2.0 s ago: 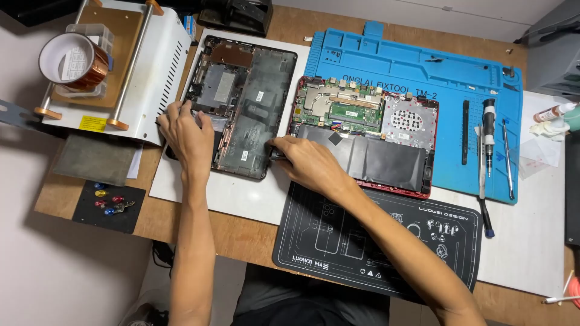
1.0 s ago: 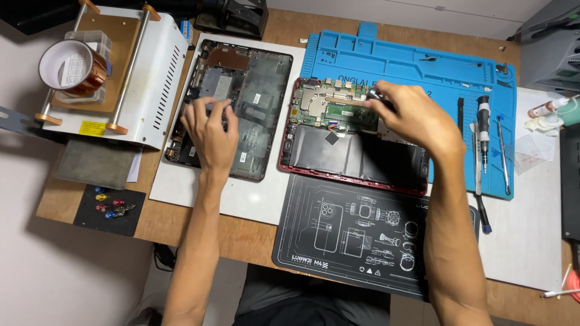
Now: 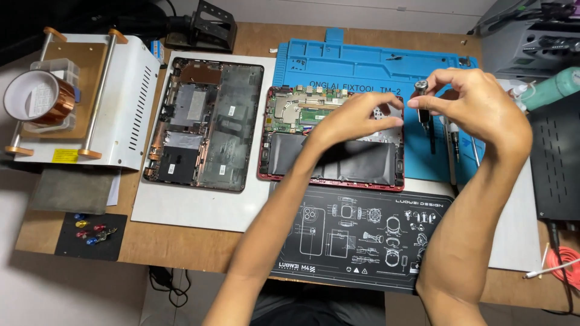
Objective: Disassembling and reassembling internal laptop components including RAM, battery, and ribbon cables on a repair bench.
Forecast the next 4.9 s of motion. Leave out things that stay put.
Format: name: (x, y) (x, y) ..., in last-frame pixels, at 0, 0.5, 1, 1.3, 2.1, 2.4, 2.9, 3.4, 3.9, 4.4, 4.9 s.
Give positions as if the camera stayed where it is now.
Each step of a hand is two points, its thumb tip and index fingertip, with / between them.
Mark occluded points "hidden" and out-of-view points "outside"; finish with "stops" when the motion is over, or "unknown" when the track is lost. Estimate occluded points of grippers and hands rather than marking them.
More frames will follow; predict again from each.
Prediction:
black precision screwdriver with silver cap: (422, 101) (422, 92) (385, 74) (429, 95) (437, 133) (427, 134) (418, 138) stops
left hand: (403, 123)/(405, 112) (418, 119)/(424, 109) (383, 103)/(375, 112) (382, 107)/(380, 96) (393, 119)/(389, 134) (394, 119)/(390, 133) (394, 120)/(391, 132) (393, 122)/(391, 131) (393, 126)/(394, 132) (394, 130)/(396, 133) (393, 131)/(396, 132)
right hand: (409, 103)/(428, 110) (413, 94)/(429, 98) (372, 93)/(379, 89) (416, 98)/(423, 80) (420, 135)/(458, 125) (412, 136)/(444, 122) (404, 140)/(432, 128) (410, 138)/(437, 122) (408, 139)/(434, 122) (408, 139)/(439, 123) (414, 138)/(438, 121)

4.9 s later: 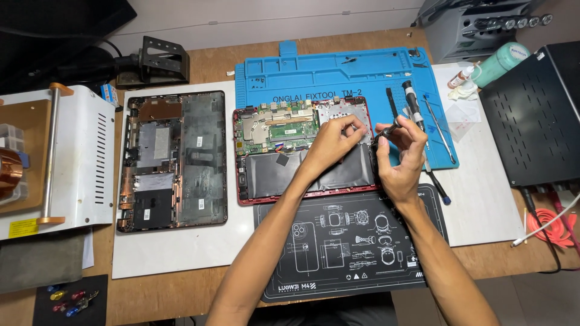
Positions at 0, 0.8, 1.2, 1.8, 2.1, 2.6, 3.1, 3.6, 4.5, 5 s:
black precision screwdriver with silver cap: (387, 132) (384, 133) (387, 133) (385, 133) (385, 133) (386, 132) (393, 130) (400, 130) (405, 131) (404, 133)
left hand: (361, 132)/(364, 133) (360, 132)/(364, 133) (360, 132)/(364, 132) (361, 132)/(364, 133) (361, 132)/(364, 133) (361, 132)/(364, 133) (362, 132)/(364, 133) (367, 144)/(371, 139) (363, 137)/(365, 133) (308, 79)/(309, 84)
right hand: (381, 137)/(400, 118) (377, 139)/(398, 121) (380, 139)/(399, 120) (380, 140)/(398, 120) (380, 139)/(400, 120) (377, 139)/(400, 119) (382, 137)/(407, 119) (391, 134)/(427, 118) (393, 134)/(429, 121) (392, 139)/(423, 127)

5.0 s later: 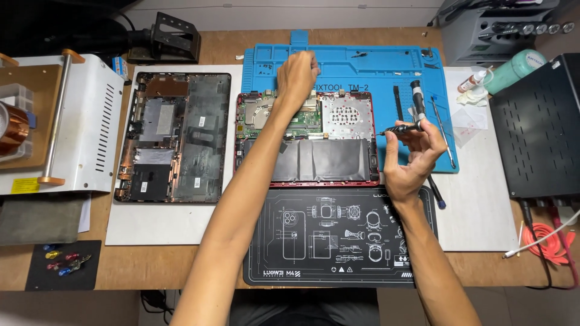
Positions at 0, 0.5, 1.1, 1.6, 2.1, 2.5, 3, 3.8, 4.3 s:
black precision screwdriver with silver cap: (401, 129) (397, 129) (267, 119) (234, 120) (232, 132) (226, 136) (225, 132) stops
left hand: (315, 70)/(315, 74) (263, 81)/(265, 78) (264, 84)/(265, 79) (238, 90)/(246, 71) (215, 103)/(241, 70) (217, 110)/(241, 69) (225, 102)/(237, 67) stops
right hand: (389, 135)/(421, 124) (386, 132)/(420, 121) (261, 130)/(277, 99) (234, 131)/(235, 103) (234, 141)/(233, 119) (231, 145)/(221, 125) (231, 144)/(220, 120) (229, 144)/(217, 121) (231, 143)/(223, 116)

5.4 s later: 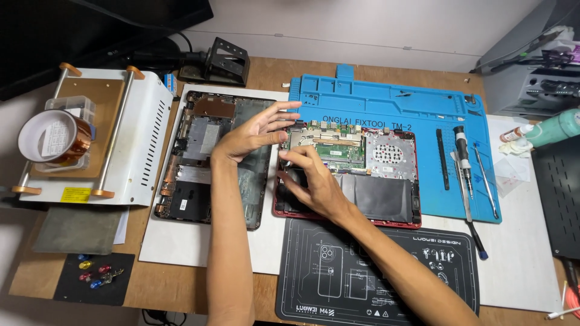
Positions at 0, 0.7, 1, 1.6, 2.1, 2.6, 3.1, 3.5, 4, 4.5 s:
black precision screwdriver with silver cap: (283, 163) (286, 160) (285, 160) (287, 159) (305, 150) (328, 138) (330, 136) (341, 139) (364, 141) (337, 178)
left hand: (293, 136)/(300, 100) (297, 132)/(303, 100) (297, 133)/(302, 101) (297, 133)/(301, 101) (296, 137)/(304, 138) (301, 147)/(309, 139) (304, 150)/(306, 148) (308, 132)/(308, 128) (322, 128)/(319, 125) (348, 110)/(347, 109)
right hand: (283, 176)/(282, 153) (284, 174)/(281, 151) (283, 174)/(281, 150) (288, 173)/(283, 150) (300, 160)/(313, 131) (321, 145)/(330, 128) (319, 145)/(328, 128) (329, 146)/(337, 132) (353, 148)/(350, 135) (324, 174)/(325, 164)

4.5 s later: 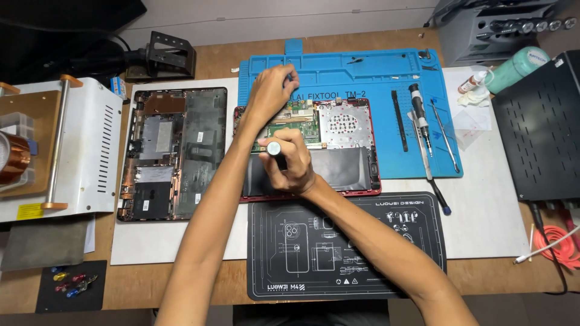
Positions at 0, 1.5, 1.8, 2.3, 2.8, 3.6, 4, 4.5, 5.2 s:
black precision screwdriver with silver cap: (277, 155) (300, 110) (336, 124) (335, 127) (336, 130) (337, 107) (332, 88) (323, 84) (294, 106)
flat black laptop battery: (306, 171) (306, 171) (306, 171) (306, 171) (311, 172) (313, 141) (303, 112) (291, 109) (253, 109)
left hand: (297, 85)/(295, 84) (280, 120)/(282, 117) (288, 139)/(285, 141) (284, 145)/(283, 144) (316, 165)/(315, 154) (295, 131)/(312, 124) (296, 117)/(306, 118) (264, 110)/(284, 105) (278, 104)/(251, 70)
right hand: (263, 153)/(262, 143) (297, 122)/(297, 123) (335, 137)/(330, 134) (333, 136)/(346, 143) (334, 136)/(352, 150) (326, 116)/(341, 132) (316, 100)/(312, 93) (307, 92)/(303, 87) (274, 123)/(276, 91)

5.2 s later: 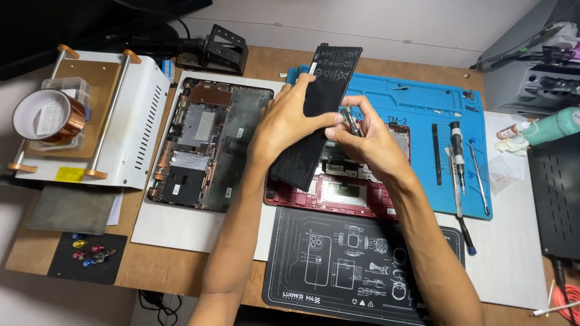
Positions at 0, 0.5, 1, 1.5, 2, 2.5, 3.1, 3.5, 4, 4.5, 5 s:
black precision screwdriver with silver cap: (352, 122) (368, 118) (425, 100) (436, 97) (417, 104) (385, 130) (402, 121) (388, 125) (390, 122) (376, 126) (373, 130)
flat black laptop battery: (315, 118) (251, 140) (244, 152) (244, 151) (244, 152) (245, 150) (239, 148) stops
left hand: (340, 118)/(315, 80) (274, 130)/(246, 90) (259, 148)/(231, 96) (257, 145)/(229, 101) (257, 142)/(248, 100) (260, 126)/(247, 99) (311, 137)/(309, 109) (309, 138)/(307, 110) (305, 138)/(306, 110) stops
right hand: (329, 135)/(336, 104) (344, 129)/(338, 100) (401, 102)/(395, 80) (416, 97)/(406, 78) (407, 96)/(389, 93) (385, 137)/(386, 149) (383, 132)/(382, 128) (384, 131)/(381, 125) (380, 129)/(379, 123) (363, 140)/(363, 130) (357, 146)/(355, 140)

